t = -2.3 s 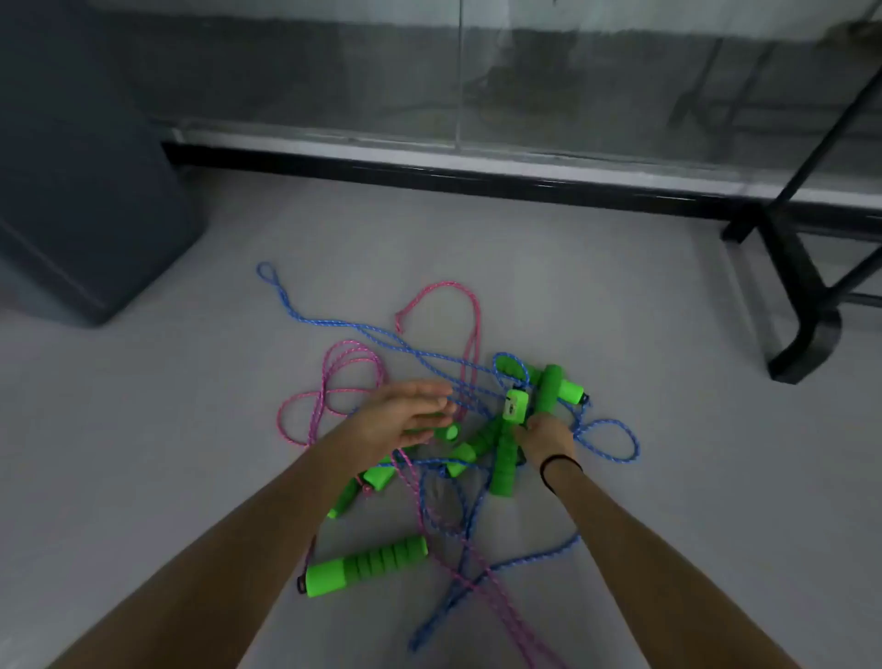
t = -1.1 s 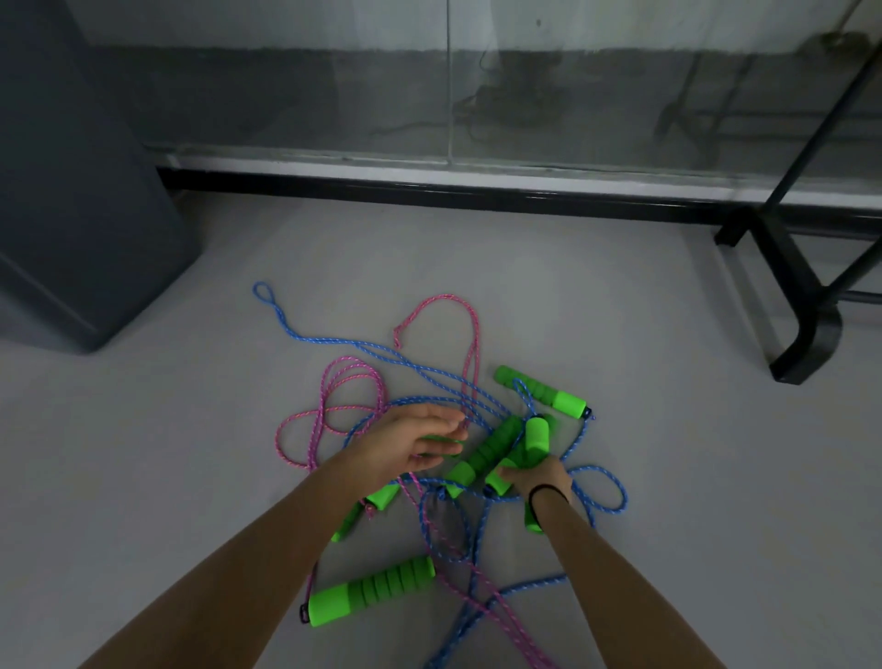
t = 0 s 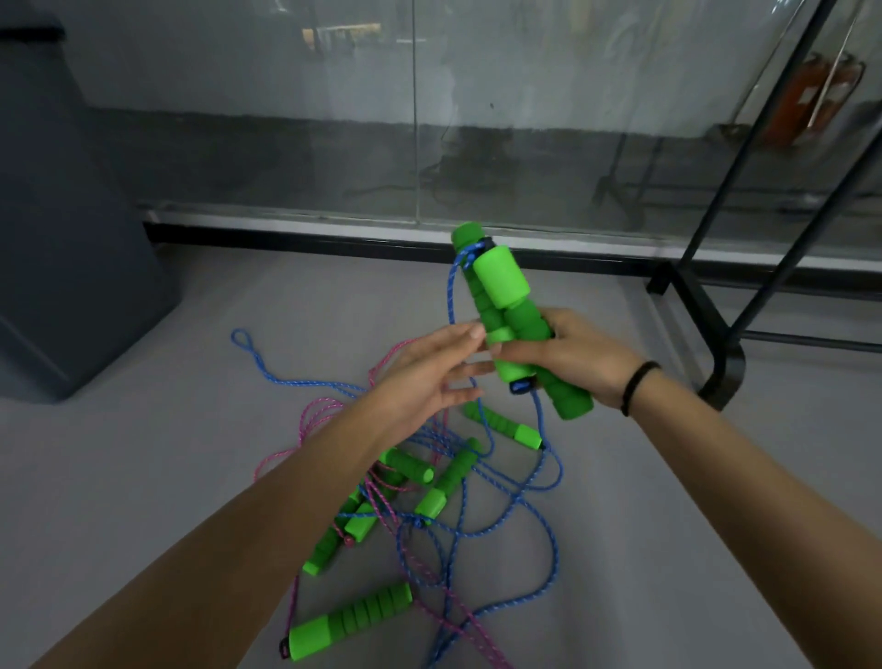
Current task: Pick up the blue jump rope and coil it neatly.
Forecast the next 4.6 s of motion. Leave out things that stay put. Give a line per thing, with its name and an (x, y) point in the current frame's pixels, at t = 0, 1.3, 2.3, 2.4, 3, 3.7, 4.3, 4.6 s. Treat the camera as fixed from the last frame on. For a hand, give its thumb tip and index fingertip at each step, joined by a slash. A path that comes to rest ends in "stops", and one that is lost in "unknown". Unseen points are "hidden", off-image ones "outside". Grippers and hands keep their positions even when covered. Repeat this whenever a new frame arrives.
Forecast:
blue jump rope with green handles: (513, 317) outside hidden hidden hidden hidden hidden hidden
left hand: (481, 333)/(497, 333) outside unknown
right hand: (490, 352)/(486, 338) outside unknown

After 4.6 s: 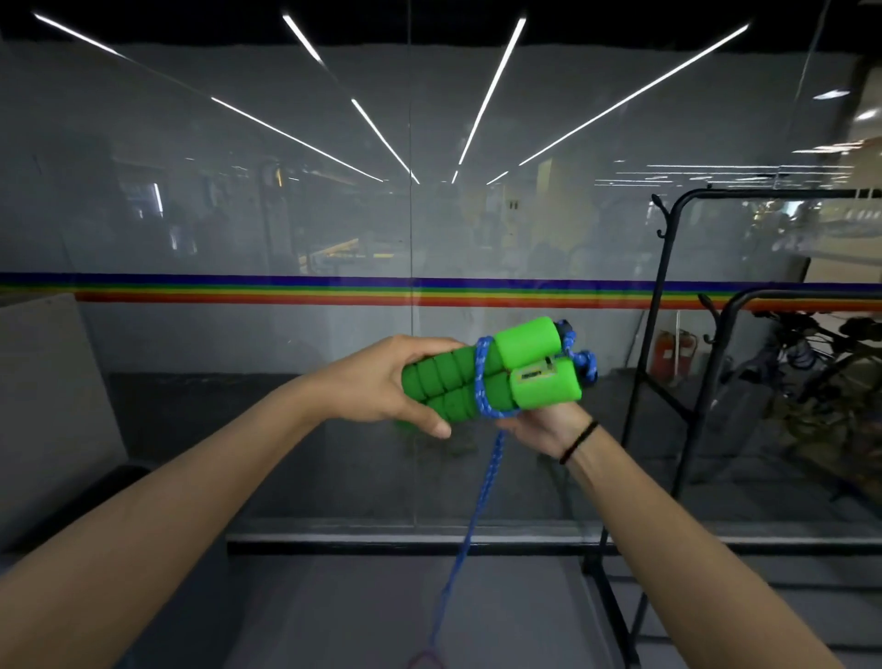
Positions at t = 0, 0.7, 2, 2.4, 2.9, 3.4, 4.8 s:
blue jump rope with green handles: (485, 378) (454, 435) (492, 392) (484, 377) (525, 438) (488, 391) (543, 500)
left hand: (453, 434)/(485, 371) (413, 439)/(434, 414) (472, 425)/(482, 397) (464, 409)/(470, 366) (498, 447)/(526, 411) (475, 421)/(478, 365) (516, 514)/(506, 491)
right hand: (489, 368)/(485, 378) (450, 412)/(462, 397) (553, 430)/(517, 415) (502, 421)/(526, 436) (557, 439)/(538, 436) (507, 457)/(520, 483) (512, 447)/(518, 446)

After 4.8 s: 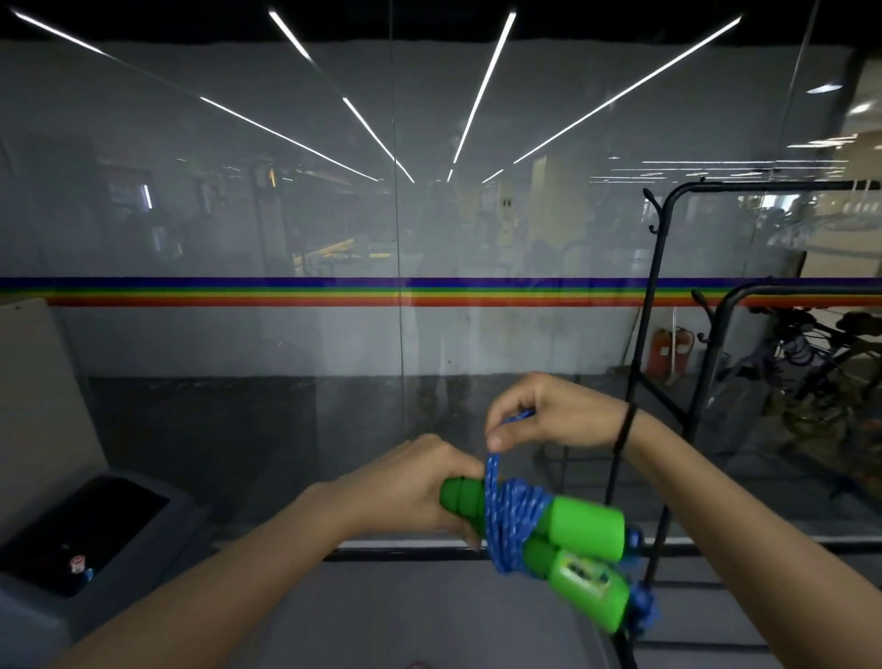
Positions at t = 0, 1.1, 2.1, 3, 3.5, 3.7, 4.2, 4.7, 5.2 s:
blue jump rope with green handles: (515, 524) (439, 424) (454, 410) (461, 426) (454, 428) (453, 436) (443, 434) (446, 431) (446, 438)
left hand: (487, 539)/(477, 511) (499, 472)/(476, 446) (485, 477)/(467, 464) (484, 490)/(469, 476) (476, 489)/(468, 468) (472, 495)/(469, 470) (470, 486)/(466, 462) (475, 487)/(467, 480) (469, 497)/(460, 488)
right hand: (479, 465)/(486, 464) (480, 437)/(468, 444) (519, 373)/(513, 389) (479, 447)/(497, 424) (477, 452)/(476, 426) (478, 457)/(480, 436) (472, 438)/(468, 426) (467, 418)/(476, 415) (477, 426)/(470, 416)

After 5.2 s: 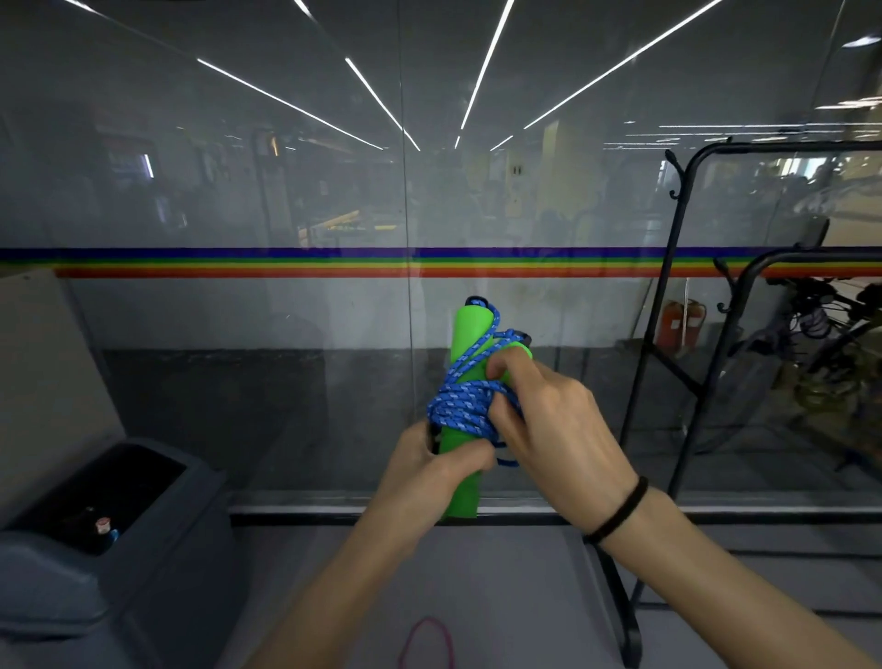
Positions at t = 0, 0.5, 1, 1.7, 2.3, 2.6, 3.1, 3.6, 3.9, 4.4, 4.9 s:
blue jump rope with green handles: (466, 406) (461, 411) (456, 401) (446, 405) (435, 419) (402, 418) (456, 498) (463, 552) (498, 626) (637, 486) (739, 353)
left hand: (490, 464)/(481, 455) (497, 459)/(485, 427) (489, 448)/(485, 436) (484, 455)/(477, 444) (465, 460)/(463, 442) (422, 445)/(441, 449) (506, 529)/(476, 458) (506, 572)/(501, 537) (527, 527)/(532, 508) (654, 416)/(662, 417) (719, 317)/(724, 319)
right hand: (498, 393)/(491, 383) (500, 408)/(487, 404) (487, 385)/(504, 387) (474, 403)/(470, 382) (500, 363)/(505, 376) (555, 325)/(555, 335) (441, 409)/(444, 418) (473, 441)/(483, 453) (513, 472)/(521, 485) (664, 421)/(670, 418) (738, 327)/(742, 323)

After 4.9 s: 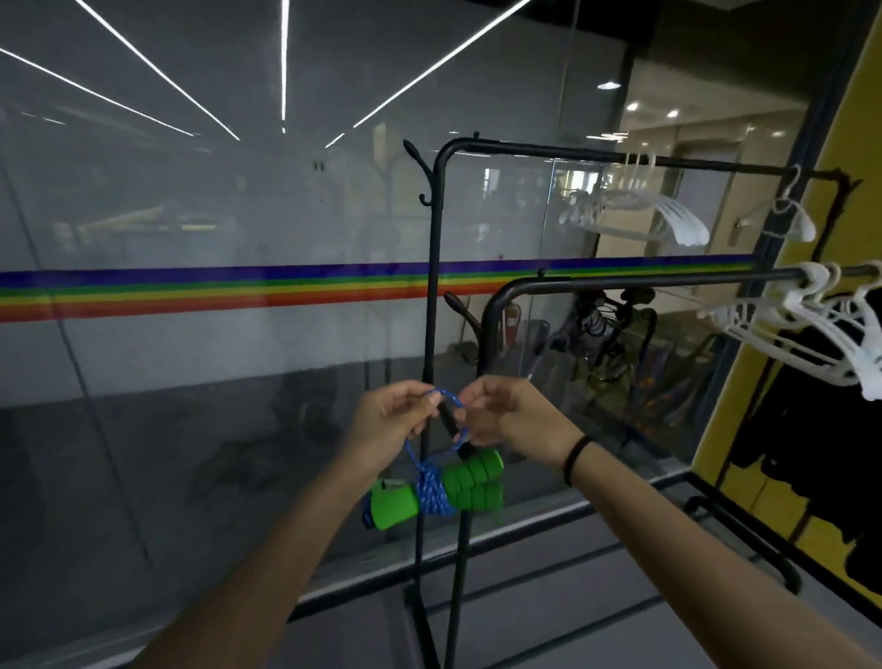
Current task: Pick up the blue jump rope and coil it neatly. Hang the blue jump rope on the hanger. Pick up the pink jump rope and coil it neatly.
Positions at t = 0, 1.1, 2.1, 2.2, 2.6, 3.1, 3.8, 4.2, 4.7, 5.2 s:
blue jump rope with green handles: (434, 488) (460, 434) (404, 508) stops
left hand: (434, 396)/(443, 398) (440, 409)/(454, 415) outside outside outside outside outside outside outside outside
right hand: (456, 413)/(459, 409) (473, 427)/(481, 436) outside outside outside outside outside outside outside outside

